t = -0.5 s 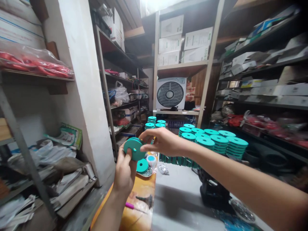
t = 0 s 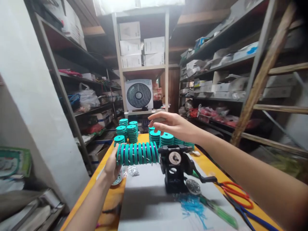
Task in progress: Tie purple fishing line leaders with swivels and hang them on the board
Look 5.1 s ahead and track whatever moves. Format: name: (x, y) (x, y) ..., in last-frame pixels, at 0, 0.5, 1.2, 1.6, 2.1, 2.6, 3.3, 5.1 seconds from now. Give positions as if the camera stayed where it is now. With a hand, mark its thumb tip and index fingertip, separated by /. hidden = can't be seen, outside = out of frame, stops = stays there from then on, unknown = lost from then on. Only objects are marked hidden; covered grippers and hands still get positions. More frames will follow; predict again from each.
row of teal spools: (141, 153) (141, 153) (143, 154) (144, 153) (149, 149) (148, 150) (148, 150) (143, 156)
right hand: (152, 125)/(148, 121) (158, 136)/(154, 133) (157, 165)/(147, 141) (159, 167)/(150, 139) (114, 161)/(120, 151) (117, 164)/(121, 150) (119, 165)/(120, 150) (114, 160)/(119, 137)

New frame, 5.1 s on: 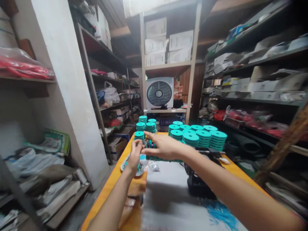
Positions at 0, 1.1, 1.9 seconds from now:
row of teal spools: (167, 154) (174, 150) (170, 151)
left hand: (142, 141)/(144, 141) (146, 140)/(147, 139) (148, 139)/(148, 137)
right hand: (142, 153)/(144, 133) (159, 142)/(167, 134) (159, 141)/(165, 144)

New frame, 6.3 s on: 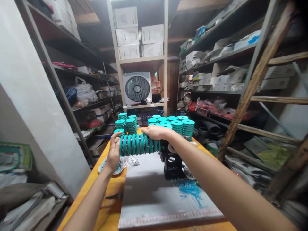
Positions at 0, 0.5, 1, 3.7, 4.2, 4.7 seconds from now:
left hand: (121, 137)/(122, 132) (122, 137)/(123, 134) (120, 138)/(119, 133) (136, 160)/(139, 168) (136, 160)/(139, 168) (132, 165)/(135, 175)
right hand: (141, 135)/(143, 134) (140, 132)/(141, 132) (141, 125)/(143, 126) (147, 162)/(146, 161) (148, 151)/(145, 153) (156, 166)/(151, 176)

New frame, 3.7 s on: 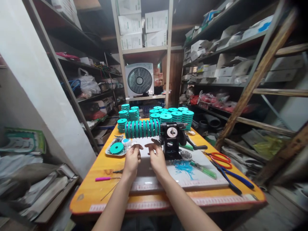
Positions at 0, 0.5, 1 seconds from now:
right hand: (148, 144)/(148, 144) (149, 136)/(147, 138) (156, 145)/(152, 154)

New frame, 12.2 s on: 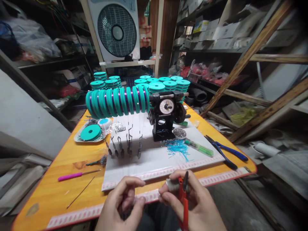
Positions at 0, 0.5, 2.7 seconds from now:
red-handled scissors: (184, 200) (172, 200) (172, 200)
small gray thread spool: (173, 185) (166, 187) hidden
left hand: (146, 194)/(143, 185) (148, 196)/(154, 195) unknown
right hand: (164, 190)/(170, 182) (162, 192)/(160, 180) (168, 202)/(153, 180)

